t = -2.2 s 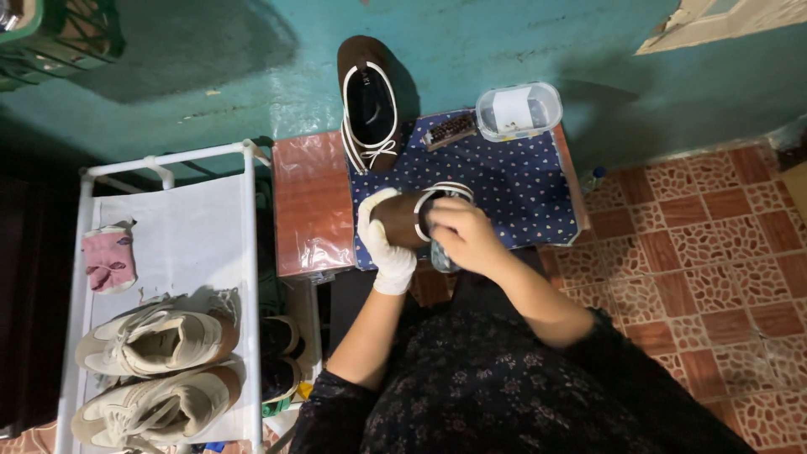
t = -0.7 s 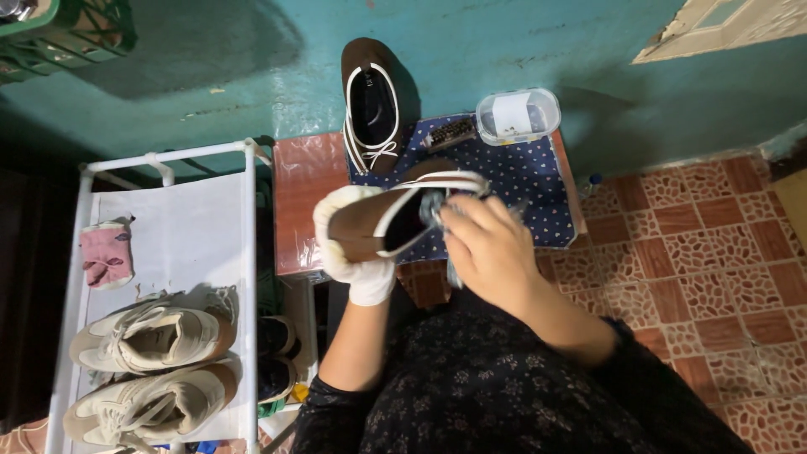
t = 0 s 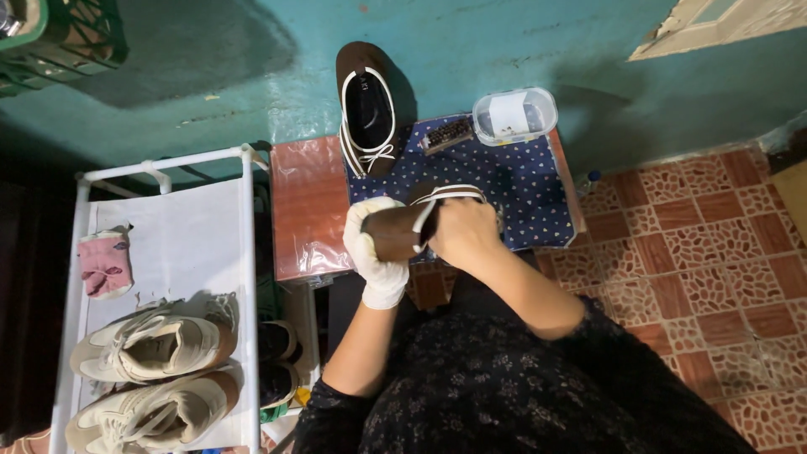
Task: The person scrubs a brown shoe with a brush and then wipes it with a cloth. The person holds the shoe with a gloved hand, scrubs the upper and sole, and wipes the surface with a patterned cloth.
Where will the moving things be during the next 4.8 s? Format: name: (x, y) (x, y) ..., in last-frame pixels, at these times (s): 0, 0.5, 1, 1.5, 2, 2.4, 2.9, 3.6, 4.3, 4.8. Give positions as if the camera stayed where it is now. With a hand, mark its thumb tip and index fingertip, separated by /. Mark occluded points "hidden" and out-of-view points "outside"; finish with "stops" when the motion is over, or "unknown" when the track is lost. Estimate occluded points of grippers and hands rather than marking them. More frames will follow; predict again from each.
brown shoe with white trim: (414, 223) (369, 217) (384, 213) (407, 213) (388, 216) (393, 223) (419, 237) (417, 234) (392, 222) (395, 226)
dark floral cloth: (450, 226) (460, 227) (422, 243) (410, 233) (464, 247) (441, 245) (448, 281) (456, 284) (465, 288) (466, 235)
left hand: (359, 236)/(377, 206) (333, 230)/(361, 201) (329, 221)/(361, 196) (332, 213)/(364, 193) (325, 217)/(351, 190) (419, 233)/(387, 193) (391, 249)/(413, 216) (416, 263)/(378, 204) (361, 229)/(352, 192) (364, 225)/(383, 188)
right hand: (435, 234)/(445, 227) (460, 220)/(438, 207) (435, 241)/(415, 233) (433, 240)/(410, 226) (470, 247)/(456, 239) (440, 244)/(430, 235) (426, 254)/(414, 250) (418, 268)/(408, 245) (458, 280)/(436, 275) (463, 231)/(461, 211)

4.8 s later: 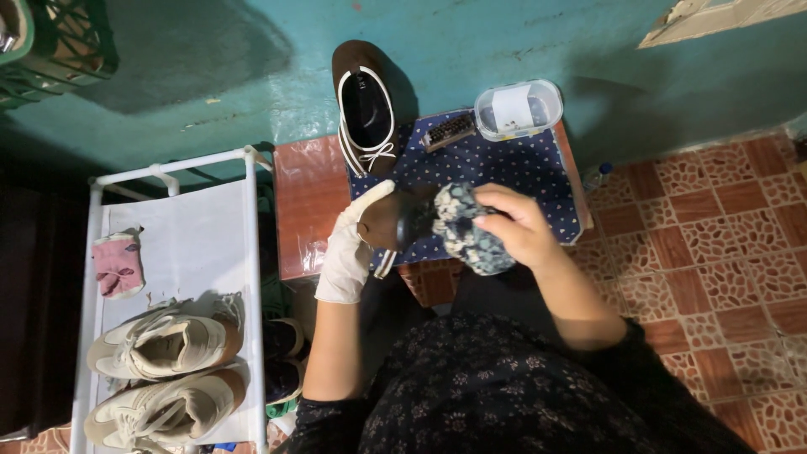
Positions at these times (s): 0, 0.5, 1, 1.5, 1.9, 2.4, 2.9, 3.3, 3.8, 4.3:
dark floral cloth: (469, 230) (476, 222) (520, 212) (502, 217) (479, 220) (453, 229) (441, 267) (453, 269) (473, 296) (519, 251)
left hand: (365, 220)/(385, 183) (396, 219)/(350, 173) (379, 215)/(377, 196) (371, 214)/(370, 198) (378, 211)/(378, 195) (401, 214)/(400, 202) (391, 204)/(390, 198) (378, 207)/(381, 199) (384, 208)/(385, 197) (388, 208)/(391, 199)
right hand: (466, 225)/(464, 205) (489, 195)/(492, 187) (557, 158)/(567, 159) (542, 166)/(522, 158) (472, 203)/(489, 170) (421, 220)/(403, 218) (424, 208)/(411, 198) (436, 224)/(424, 215) (431, 237)/(414, 225) (443, 232)/(419, 221)

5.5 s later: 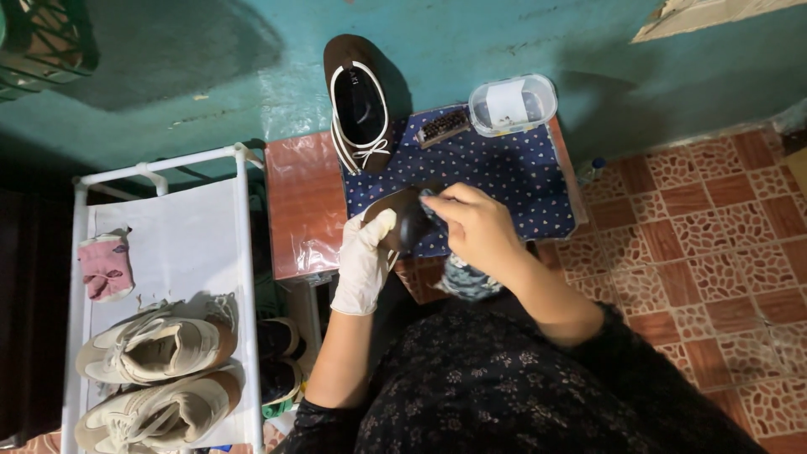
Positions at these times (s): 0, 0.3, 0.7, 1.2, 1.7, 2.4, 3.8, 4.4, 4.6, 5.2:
dark floral cloth: (467, 272) (467, 259) (448, 256) (449, 254) (446, 258) (427, 261) (497, 221) (446, 267) (466, 279) (452, 301)
left hand: (402, 209)/(399, 208) (383, 197)/(387, 191) (368, 199)/(370, 195) (351, 214)/(356, 208) (341, 224)/(349, 215) (361, 214)/(371, 200) (382, 206)/(387, 200) (388, 209)/(394, 202) (384, 208)/(388, 197) (378, 203)/(384, 193)
right hand: (448, 212)/(424, 204) (448, 206)/(430, 195) (444, 203)/(430, 189) (457, 192)/(450, 181) (444, 200)/(437, 185) (425, 217)/(405, 199) (431, 221)/(410, 219) (427, 223)/(411, 217) (430, 232)/(416, 223) (417, 256)/(402, 251)

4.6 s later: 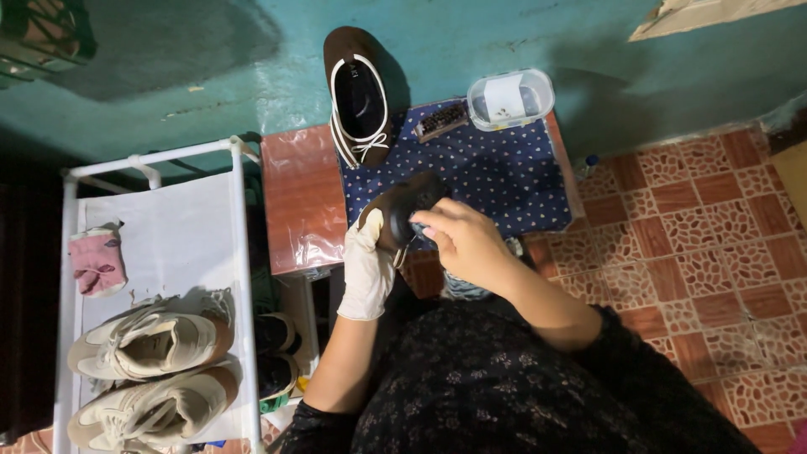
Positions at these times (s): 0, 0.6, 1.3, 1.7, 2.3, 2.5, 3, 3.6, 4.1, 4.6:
dark floral cloth: (464, 277) (450, 299) (459, 267) (446, 271) (455, 284) (514, 202) (521, 203) (524, 203) (516, 199) (464, 262)
left hand: (382, 206)/(386, 195) (376, 200)/(382, 190) (379, 204)/(378, 196) (383, 196)/(384, 191) (381, 197)/(386, 193) (384, 201)/(388, 197) (398, 203)/(401, 199) (396, 198)/(401, 195) stops
right hand: (428, 230)/(415, 220) (416, 254)/(400, 249) (413, 228)/(407, 218) (413, 210)/(408, 204) (415, 241)/(407, 238) (430, 225)/(422, 215) (439, 213)/(430, 209) (434, 206)/(429, 213) (436, 222)/(428, 225) (430, 219)/(425, 212)

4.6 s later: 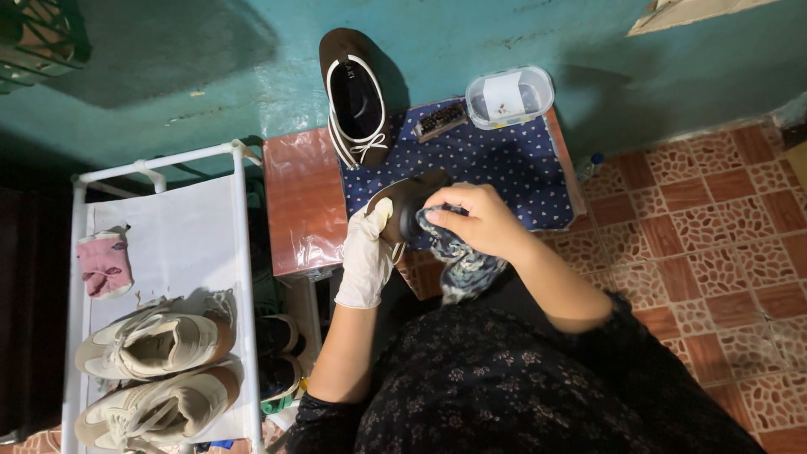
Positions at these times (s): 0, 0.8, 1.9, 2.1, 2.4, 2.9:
brown shoe with white trim: (406, 207) (400, 212) (400, 209) (399, 211) (393, 210) (390, 214)
dark floral cloth: (462, 257) (448, 251) (450, 252) (449, 250) (456, 251) (443, 254)
left hand: (396, 193)/(399, 187) (390, 192)/(394, 186) (382, 197)/(387, 191) (381, 196)/(386, 190) (358, 203)/(368, 199) (355, 211)/(361, 205)
right hand: (428, 216)/(423, 209) (423, 208)/(418, 201) (423, 212)/(418, 207) (415, 206)/(410, 199) (418, 201)/(415, 195) (402, 214)/(398, 212)

